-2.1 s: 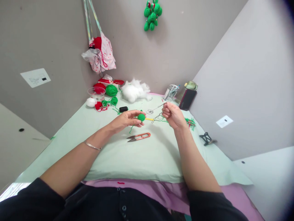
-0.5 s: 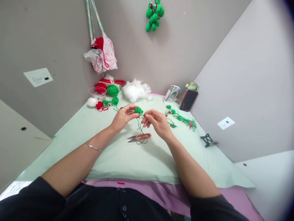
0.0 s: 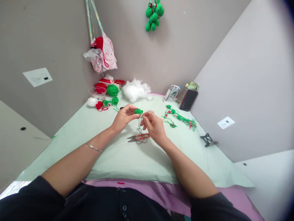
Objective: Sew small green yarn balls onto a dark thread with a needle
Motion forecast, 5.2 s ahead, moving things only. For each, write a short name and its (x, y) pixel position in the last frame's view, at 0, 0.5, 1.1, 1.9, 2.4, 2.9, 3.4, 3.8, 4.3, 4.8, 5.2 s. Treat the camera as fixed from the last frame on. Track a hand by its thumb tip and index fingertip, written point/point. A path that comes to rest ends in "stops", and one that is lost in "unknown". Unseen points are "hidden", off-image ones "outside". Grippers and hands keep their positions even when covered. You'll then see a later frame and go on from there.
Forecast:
needle with dark thread: (141, 117) (141, 116) (141, 118) (146, 113) (200, 112) (140, 120) (205, 101) (175, 108) (140, 119) (143, 119) (147, 118)
left hand: (141, 116)/(138, 111) (141, 115)/(138, 114) (142, 117)/(139, 114) (143, 120)/(141, 114) (139, 120)/(138, 113) (138, 116)/(138, 110) (133, 117)/(136, 112) (138, 115)/(139, 110) (138, 116)/(140, 110) (141, 120)/(142, 113) (136, 111)/(139, 107)
right hand: (143, 117)/(143, 119) (143, 114)/(143, 118) (141, 117)/(144, 117) (148, 112)/(148, 113) (205, 98)/(207, 108) (143, 119)/(140, 124) (202, 101)/(196, 107) (173, 106)/(172, 108) (142, 117)/(139, 122) (145, 121)/(142, 125) (151, 113)/(146, 116)

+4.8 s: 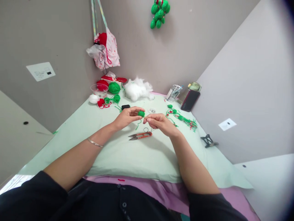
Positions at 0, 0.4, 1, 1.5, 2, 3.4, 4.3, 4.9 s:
left hand: (143, 118)/(145, 112) (139, 109)/(142, 105) (139, 111)/(141, 107) (140, 112)/(142, 108) (141, 113)/(143, 108) (141, 115)/(142, 110) stops
right hand: (147, 119)/(144, 124) (153, 112)/(148, 115) (148, 114)/(147, 115) (146, 116)/(144, 118) (146, 116)/(145, 118) (145, 118)/(142, 117) (144, 117)/(143, 118) (145, 118)/(144, 120)

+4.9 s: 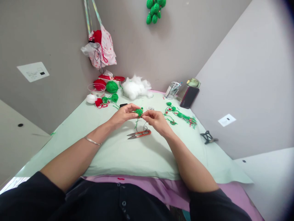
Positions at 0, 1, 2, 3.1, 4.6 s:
needle with dark thread: (142, 116) (141, 115) (141, 116) hidden (165, 101)
left hand: (140, 115)/(141, 110) (140, 115)/(140, 109) (140, 114)/(142, 109) (141, 116)/(142, 116) (136, 107)/(140, 114)

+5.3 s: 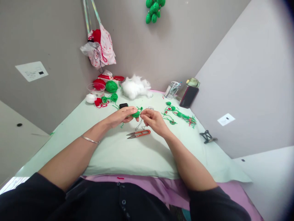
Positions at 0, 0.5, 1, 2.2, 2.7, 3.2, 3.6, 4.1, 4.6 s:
small green yarn ball: (136, 114) (126, 105) hidden (137, 112) (138, 113) (139, 115) (139, 115) stops
needle with dark thread: (140, 114) (165, 100) (194, 110) (145, 110) (144, 112) (142, 113) stops
left hand: (139, 110)/(137, 117) (127, 101)/(130, 106) unknown
right hand: (141, 115)/(141, 118) (169, 100)/(166, 101) (207, 105)/(203, 105) (148, 111)/(145, 112) (146, 113)/(143, 114) (143, 115)/(143, 115) (144, 115)/(143, 116) (148, 115)/(142, 114) (145, 115)/(144, 116)

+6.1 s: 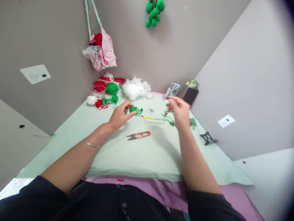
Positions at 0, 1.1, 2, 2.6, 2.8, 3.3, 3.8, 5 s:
small green yarn ball: (133, 110) (140, 111) (140, 109) (138, 108) (137, 107) (138, 108) (138, 108) (140, 116)
needle with dark thread: (166, 98) (145, 116) (145, 111) (143, 114) stops
left hand: (136, 112)/(133, 109) (141, 113)/(138, 109) (141, 114)/(140, 106) (138, 110)/(136, 105) (139, 110)/(136, 105) (140, 111)/(135, 107) (140, 111)/(139, 105) (143, 120)/(144, 115)
right hand: (172, 101)/(170, 99) (145, 116)/(145, 119) (148, 110)/(144, 113) (144, 114)/(144, 116) (144, 115)/(143, 118) (142, 115)/(143, 117) (142, 115)/(142, 116) (144, 115)/(144, 116)

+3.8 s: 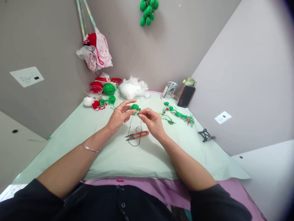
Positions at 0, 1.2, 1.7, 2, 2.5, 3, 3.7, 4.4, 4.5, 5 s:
small green yarn ball: (135, 107) (137, 116) (136, 121) (131, 114) (132, 113) (132, 113) (131, 107) (133, 116) (133, 115) (131, 107)
needle with dark thread: (138, 114) (140, 114) (161, 104) (198, 103) (138, 115) (145, 111) (168, 117) (165, 108) (160, 113) (161, 113)
left hand: (137, 111)/(136, 104) (141, 119)/(142, 115) (138, 124)/(141, 120) (131, 118)/(135, 113) (133, 116)/(135, 111) (132, 117)/(134, 112) (129, 106)/(133, 103) (135, 119)/(136, 116) (135, 117)/(136, 113) (129, 107)/(132, 104)
right hand: (139, 114)/(139, 116) (141, 114)/(141, 116) (160, 100)/(160, 103) (202, 94)/(202, 102) (140, 114)/(137, 116) (147, 111)/(145, 114) (175, 116)/(170, 119) (169, 111)/(161, 113) (166, 113)/(157, 115) (163, 105)/(158, 103)

